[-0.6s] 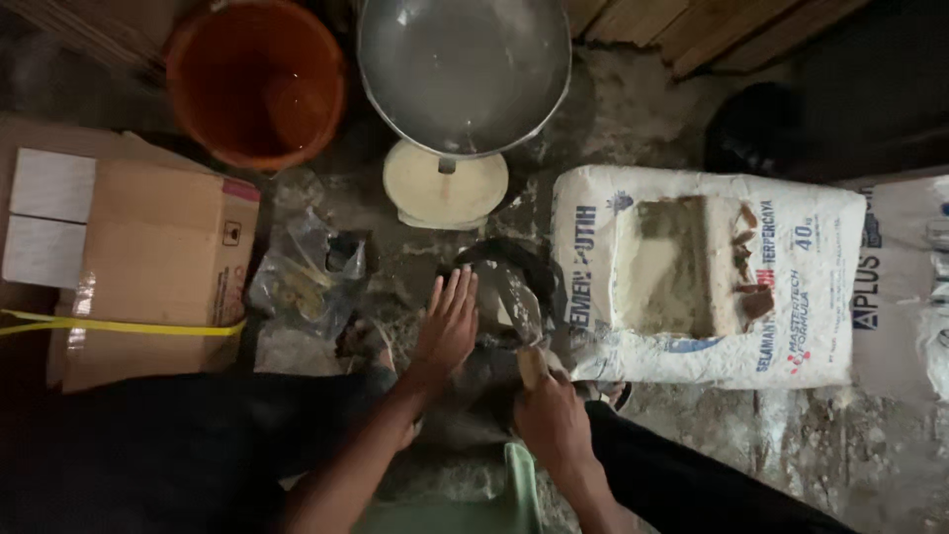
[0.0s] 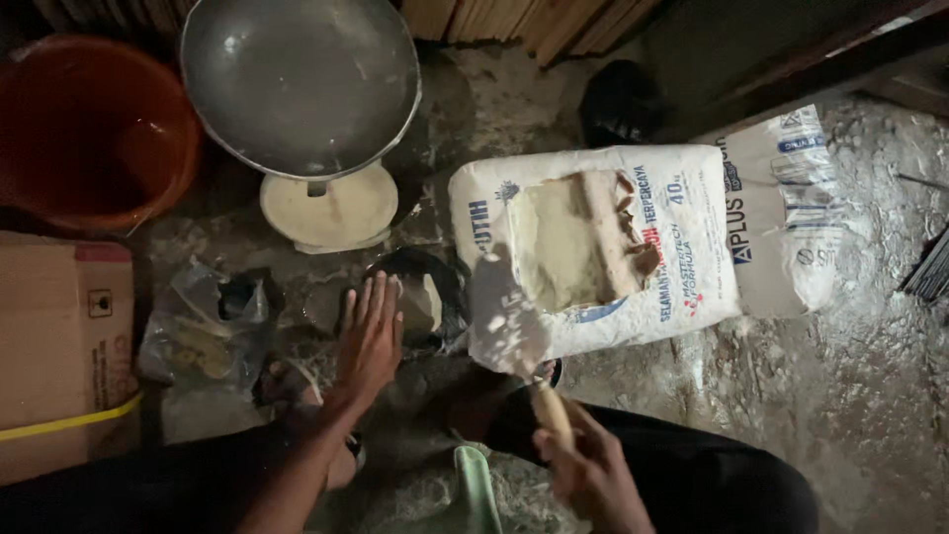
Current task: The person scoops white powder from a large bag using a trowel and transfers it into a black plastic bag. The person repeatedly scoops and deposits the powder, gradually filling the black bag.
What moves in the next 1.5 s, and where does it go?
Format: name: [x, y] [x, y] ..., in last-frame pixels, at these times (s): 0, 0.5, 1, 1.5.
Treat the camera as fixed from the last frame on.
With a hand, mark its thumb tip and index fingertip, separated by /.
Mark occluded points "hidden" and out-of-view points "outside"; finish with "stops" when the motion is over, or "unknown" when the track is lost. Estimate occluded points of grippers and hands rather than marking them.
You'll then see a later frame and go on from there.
metal trowel with wooden handle: [517, 341] [568, 259] [556, 276] [569, 269]
left hand: [404, 315]/[395, 279] [515, 292]/[508, 249] [534, 280]/[522, 236] [533, 274]/[521, 234]
right hand: [541, 432]/[543, 391] [554, 316]/[571, 295] [549, 326]/[559, 309] [574, 322]/[579, 309]

